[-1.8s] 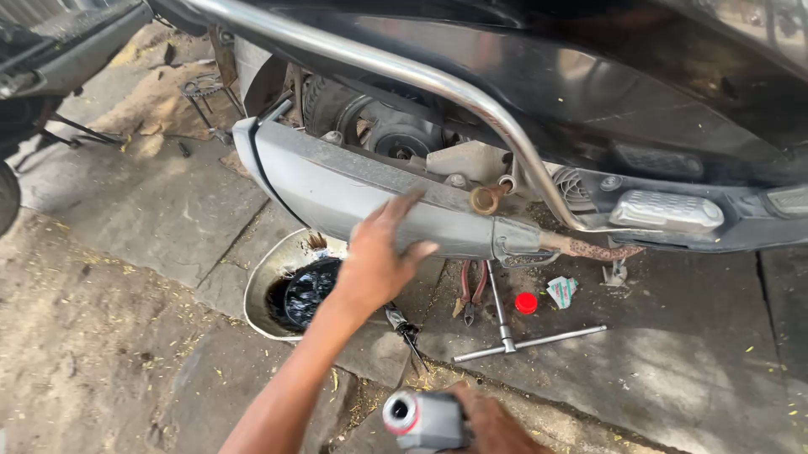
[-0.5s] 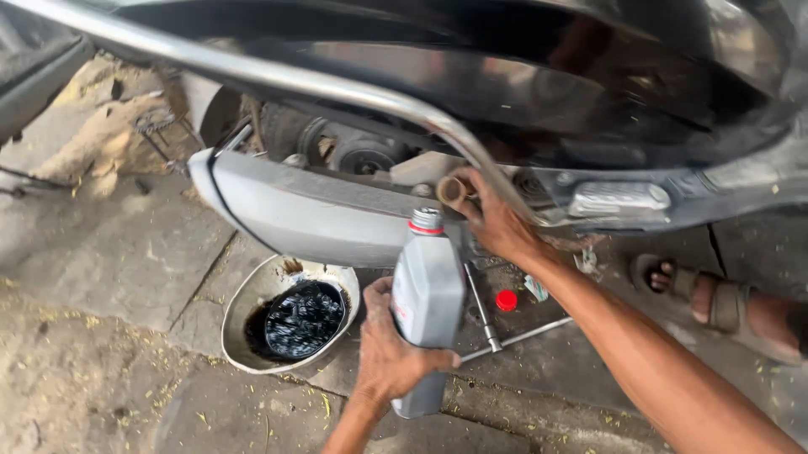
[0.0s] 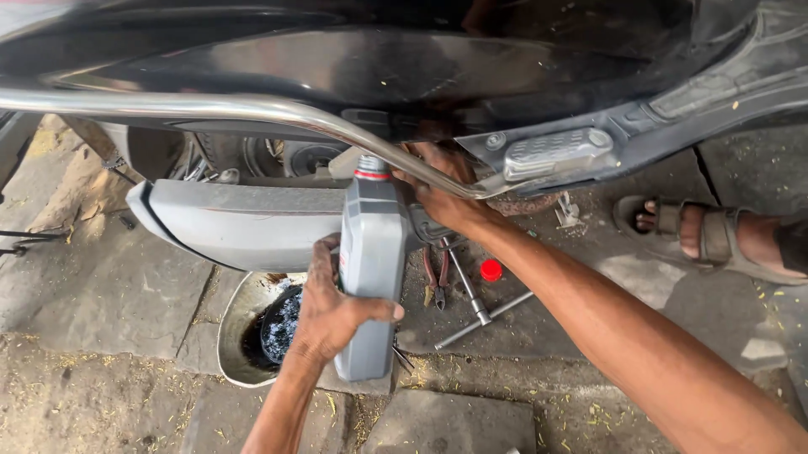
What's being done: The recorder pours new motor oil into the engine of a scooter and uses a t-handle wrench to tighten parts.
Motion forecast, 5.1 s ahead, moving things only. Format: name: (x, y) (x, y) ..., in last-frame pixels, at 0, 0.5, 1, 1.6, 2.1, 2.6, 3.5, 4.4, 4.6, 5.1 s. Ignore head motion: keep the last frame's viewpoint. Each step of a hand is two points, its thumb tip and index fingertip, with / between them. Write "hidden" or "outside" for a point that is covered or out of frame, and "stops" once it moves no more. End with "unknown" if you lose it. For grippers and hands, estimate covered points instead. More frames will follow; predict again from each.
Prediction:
grey motor oil bottle: (370, 271) (349, 262) (331, 257) (323, 252) (318, 250) stops
left hand: (398, 311)/(344, 238) (370, 305)/(327, 229) (350, 300)/(309, 223) (342, 297)/(300, 213) (331, 294)/(287, 202) (328, 298)/(290, 205) (331, 297)/(290, 202) stops
right hand: (396, 170)/(400, 150) (403, 178)/(395, 140) (392, 174)/(390, 146) (388, 173)/(388, 144) (393, 177)/(391, 145) (386, 176)/(390, 147) (383, 169)/(394, 153) (445, 186)/(450, 159) stops

